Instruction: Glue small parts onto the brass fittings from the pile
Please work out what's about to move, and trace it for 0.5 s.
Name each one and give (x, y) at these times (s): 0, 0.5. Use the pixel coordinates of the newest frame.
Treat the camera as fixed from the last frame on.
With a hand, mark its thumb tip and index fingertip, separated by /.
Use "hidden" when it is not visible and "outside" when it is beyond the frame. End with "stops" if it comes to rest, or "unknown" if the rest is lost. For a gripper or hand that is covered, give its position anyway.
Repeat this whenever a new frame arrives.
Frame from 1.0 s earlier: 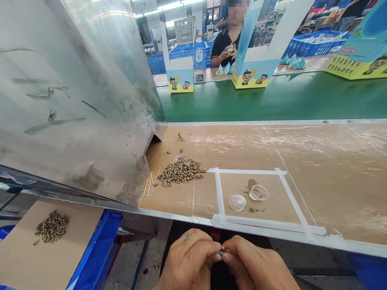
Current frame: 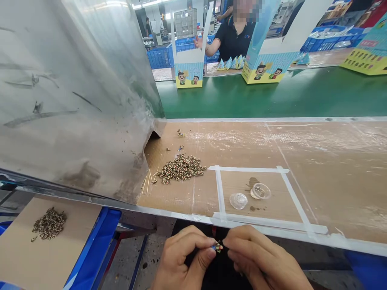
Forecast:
right hand: (240, 253)/(225, 252) (230, 251)/(225, 261)

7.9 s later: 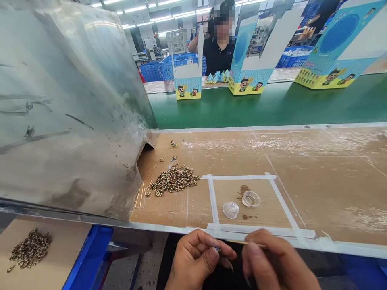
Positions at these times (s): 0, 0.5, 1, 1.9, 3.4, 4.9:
small blue part: (216, 249) (197, 249) (176, 245) (169, 233) (197, 254) (202, 252)
left hand: (220, 252)/(217, 250) (197, 251)/(195, 249) (176, 248)/(173, 250) (170, 234)/(168, 234) (200, 256)/(196, 259) (201, 253)/(199, 260)

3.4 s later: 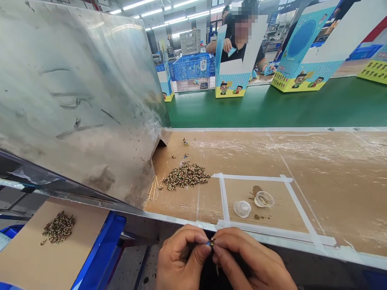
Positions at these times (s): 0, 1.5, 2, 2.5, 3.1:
small blue part: (209, 243) (213, 243) (215, 244) (214, 244) (216, 250)
small brass fitting: (212, 242) (215, 242) (217, 244) (219, 243) (222, 251)
left hand: (211, 245)/(207, 248) (212, 244)/(210, 249) (215, 246)/(213, 251) (215, 248)/(210, 249) (221, 255)/(220, 252)
right hand: (220, 251)/(216, 256) (221, 248)/(218, 252) (223, 247)/(220, 254) (230, 251)/(224, 246) (229, 252)/(220, 254)

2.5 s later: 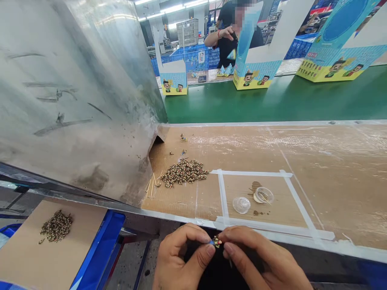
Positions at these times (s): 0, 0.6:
small brass fitting: (217, 242) (221, 250)
left hand: (213, 247)/(208, 248) (219, 255)/(218, 251)
right hand: (229, 249)/(223, 245) (227, 250)/(218, 253)

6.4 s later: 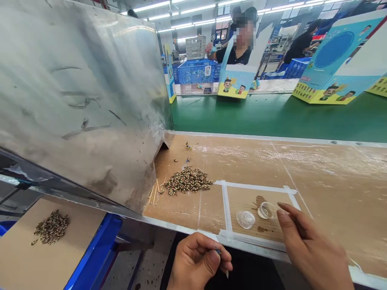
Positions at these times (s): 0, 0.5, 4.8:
small blue part: (218, 251) (164, 235) (212, 266)
left hand: (221, 254)/(219, 253) (167, 233)/(167, 234) (217, 272)/(215, 269)
right hand: (277, 213)/(276, 207) (214, 231)/(210, 229) unknown

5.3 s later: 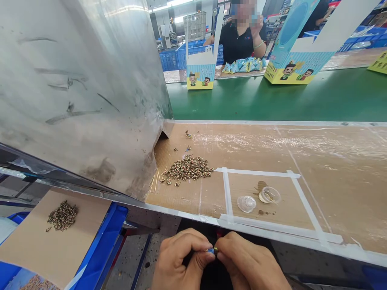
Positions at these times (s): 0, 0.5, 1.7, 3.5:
small blue part: (211, 251) (217, 255) (218, 245) (218, 245)
left hand: (214, 250)/(211, 257) (217, 253)/(219, 261) (214, 248)/(221, 246) (222, 243)/(219, 256)
right hand: (224, 251)/(217, 265) (232, 254)/(221, 267) unknown

